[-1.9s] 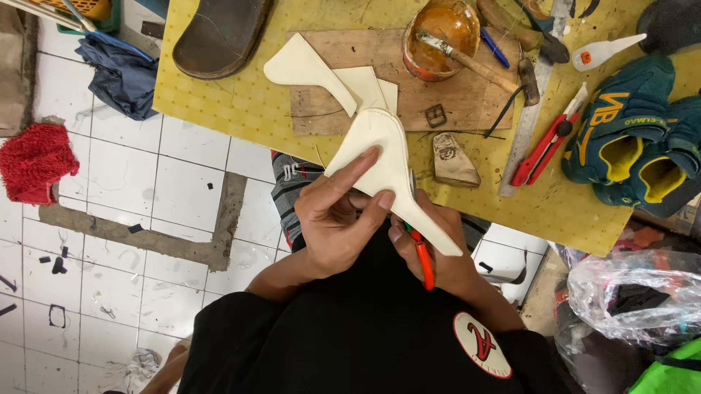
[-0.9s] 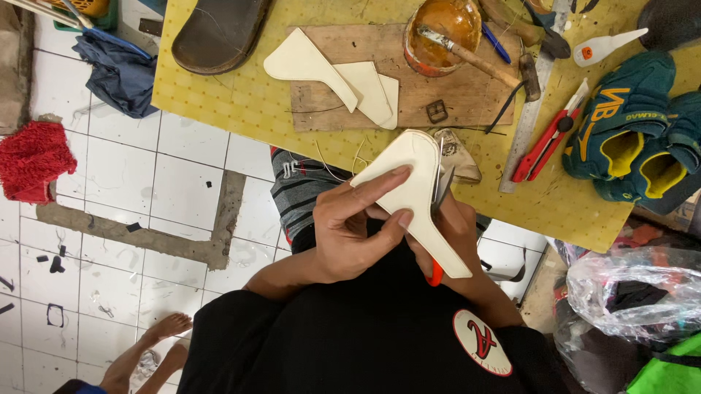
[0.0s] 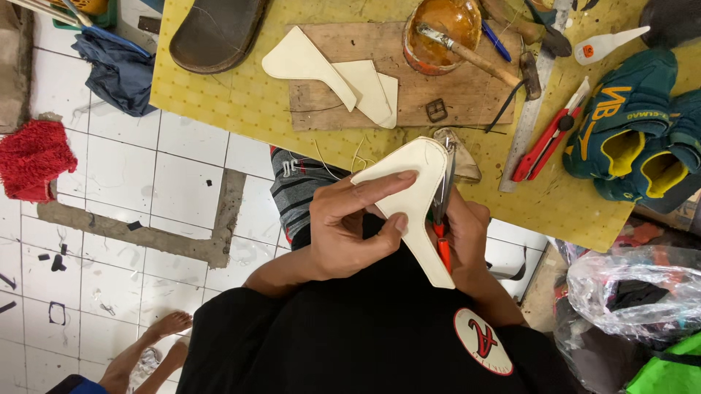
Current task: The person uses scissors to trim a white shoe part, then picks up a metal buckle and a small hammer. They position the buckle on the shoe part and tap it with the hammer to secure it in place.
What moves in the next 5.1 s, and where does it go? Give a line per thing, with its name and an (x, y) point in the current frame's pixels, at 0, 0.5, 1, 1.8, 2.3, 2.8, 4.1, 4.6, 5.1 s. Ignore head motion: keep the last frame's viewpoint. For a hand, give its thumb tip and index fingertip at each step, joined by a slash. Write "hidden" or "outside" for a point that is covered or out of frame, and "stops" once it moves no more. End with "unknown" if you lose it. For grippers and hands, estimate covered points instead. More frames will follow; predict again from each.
scissors with red and green handles: (440, 212) (447, 210) (444, 211) (439, 211) (440, 213) (438, 212) (425, 219) (420, 217) (419, 218)
long curved white shoe part: (411, 190) (422, 197) (416, 198) (398, 197) (392, 197) (386, 200) (353, 196) (349, 195) (342, 194)
left hand: (408, 219)/(406, 181) (414, 219)/(414, 188) (410, 218)/(412, 188) (396, 214)/(405, 182) (386, 211)/(398, 187) (386, 213)/(399, 191) (344, 204)/(370, 191) (337, 207)/(369, 195) (330, 206)/(363, 194)
right hand: (418, 210)/(423, 213) (419, 223)/(423, 213) (418, 222)/(426, 216) (419, 216)/(415, 206) (420, 219)/(417, 212) (420, 218)/(417, 217) (408, 223)/(406, 217) (404, 224)/(400, 215) (402, 223)/(399, 216)

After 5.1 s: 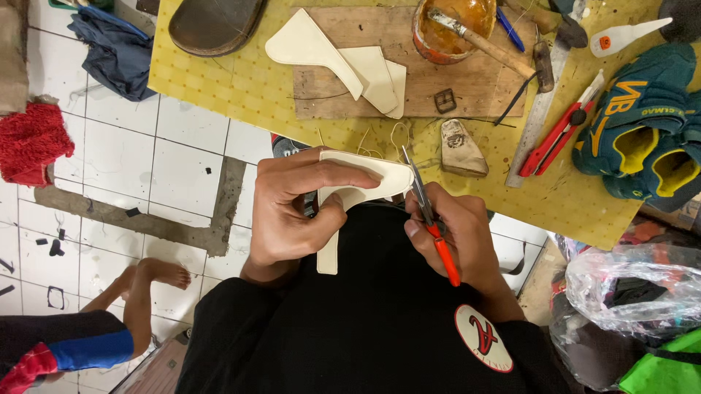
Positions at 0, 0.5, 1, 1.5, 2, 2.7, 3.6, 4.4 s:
scissors with red and green handles: (427, 213) (422, 216) (424, 217) (419, 217) (419, 217) (437, 175) (460, 205) (525, 156)
long curved white shoe part: (350, 188) (346, 191) (343, 192) (335, 191) (330, 187) (362, 194) (359, 171) (433, 182)
left hand: (338, 199)/(374, 189) (330, 205)/(369, 194) (330, 206)/(370, 196) (309, 202)/(358, 189) (304, 195)/(354, 191) (355, 194)/(378, 167) (356, 176)/(332, 123) (418, 207)/(425, 213)
right hand: (410, 218)/(407, 211) (402, 223)/(401, 216) (404, 223)/(402, 217) (404, 222)/(404, 214) (412, 226)/(417, 222) (414, 168)/(440, 152) (409, 212)/(429, 188) (462, 158)/(522, 122)

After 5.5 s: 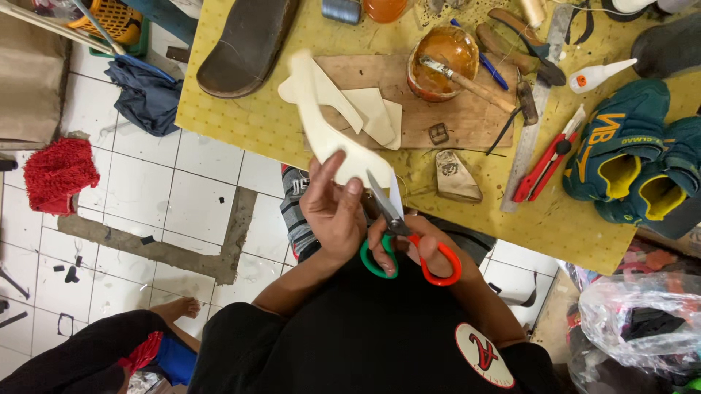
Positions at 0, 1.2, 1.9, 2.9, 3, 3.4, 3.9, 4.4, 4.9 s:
scissors with red and green handles: (398, 227) (445, 198) (458, 189) (436, 192) (438, 193) (462, 172) (456, 186) (497, 157) (495, 151)
long curved white shoe part: (334, 142) (344, 146) (332, 112) stops
worn beige leather piece with logo: (456, 177) (456, 177) (456, 177) (456, 177) (456, 177) (456, 177) (456, 177) (465, 158) (463, 154)
left hand: (352, 183)/(334, 156) (337, 160)/(335, 123) (311, 139)/(337, 129) (332, 143)/(340, 148) (330, 149)/(342, 147) (360, 212)/(363, 191) (350, 171)/(346, 161) (348, 185)/(340, 189) (355, 210)/(350, 177)
right hand: (434, 242)/(367, 243) (423, 207)/(440, 179) (435, 201)/(460, 181) (421, 198)/(442, 181) (421, 204)/(443, 182) (442, 190)/(466, 164) (450, 211)/(462, 179) (480, 180)/(506, 160) (473, 177)/(506, 158)

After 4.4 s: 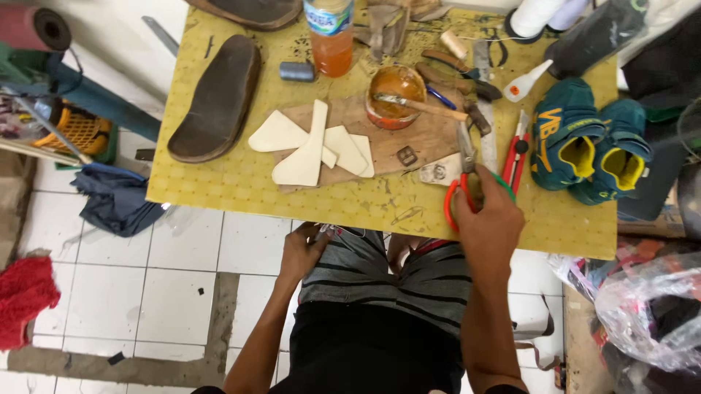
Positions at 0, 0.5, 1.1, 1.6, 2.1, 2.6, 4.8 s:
short tapered white shoe part: (363, 152) (363, 152) (360, 144) (419, 180) (351, 202) (326, 213) hidden
left hand: (333, 233)/(326, 240) (346, 255)/(334, 222) (342, 249)/(329, 226) (333, 253)/(318, 227) (296, 241)/(295, 235) (309, 224)/(303, 228) (350, 249)/(346, 241)
right hand: (460, 191)/(477, 166) (452, 185)/(477, 161) (348, 166)/(353, 142) (423, 169)/(430, 164) (339, 183)/(346, 178) (331, 227)/(333, 233) outside

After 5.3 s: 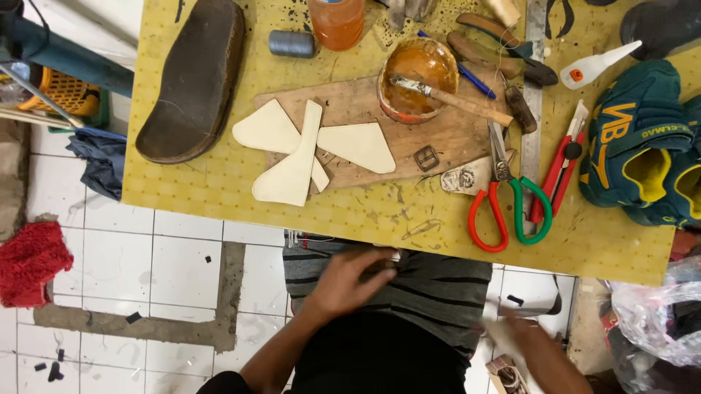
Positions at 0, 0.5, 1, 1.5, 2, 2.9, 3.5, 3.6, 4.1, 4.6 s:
scissors with red and green handles: (502, 173) (502, 173) (502, 173) (502, 173) (502, 173) (496, 171) (486, 170) stops
short tapered white shoe part: (501, 337) (393, 252) (390, 212) (416, 182) (418, 180) (422, 187) (422, 187) (417, 187) (359, 159) (359, 159)
short tapered white shoe part: (360, 146) (360, 146) (360, 146) (360, 147) (355, 155) (304, 140) (199, 164) (191, 167) (203, 172) (378, 189)
left hand: (393, 272)/(396, 253) (367, 241)/(357, 236) (350, 201)/(350, 198) (335, 162)/(342, 117) (319, 158)/(320, 133) (258, 138)/(230, 114) (155, 154)/(140, 138) (160, 154)/(145, 135) (172, 147)/(162, 138) (366, 148)/(364, 146)
right hand: (492, 349)/(479, 339) (455, 250)/(405, 220) (400, 217)/(404, 185) (422, 188)/(429, 167) (411, 187)/(423, 167) (490, 187)/(508, 165) (428, 214)/(450, 192) (412, 213)/(431, 189) (419, 194)/(419, 177) (423, 182)/(422, 152)

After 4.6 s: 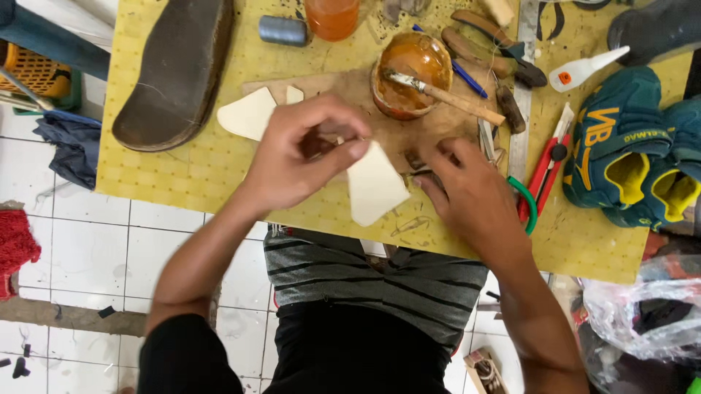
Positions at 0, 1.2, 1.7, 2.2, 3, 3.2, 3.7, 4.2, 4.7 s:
short tapered white shoe part: (375, 184) (368, 152) (376, 155) (376, 154) (388, 156) stops
square metal buckle: (416, 160) (378, 39) (395, 47) (391, 65) (393, 50) (392, 47) (393, 48) (394, 57) (396, 57)
left hand: (365, 141)/(364, 138) (383, 105)/(389, 93) (383, 110)/(389, 99) (387, 112)/(391, 93) (385, 136)/(392, 121) (385, 135)/(393, 122) (387, 141)/(396, 121) (387, 140)/(396, 124) (386, 134)/(395, 122)
right hand: (418, 179)/(418, 148) (403, 113)/(403, 112) (417, 116)/(417, 86) (405, 124)/(398, 110) (408, 118)/(411, 108) (405, 119)/(411, 109) (406, 124)/(416, 114) (403, 127)/(420, 108) (404, 126)/(425, 104)

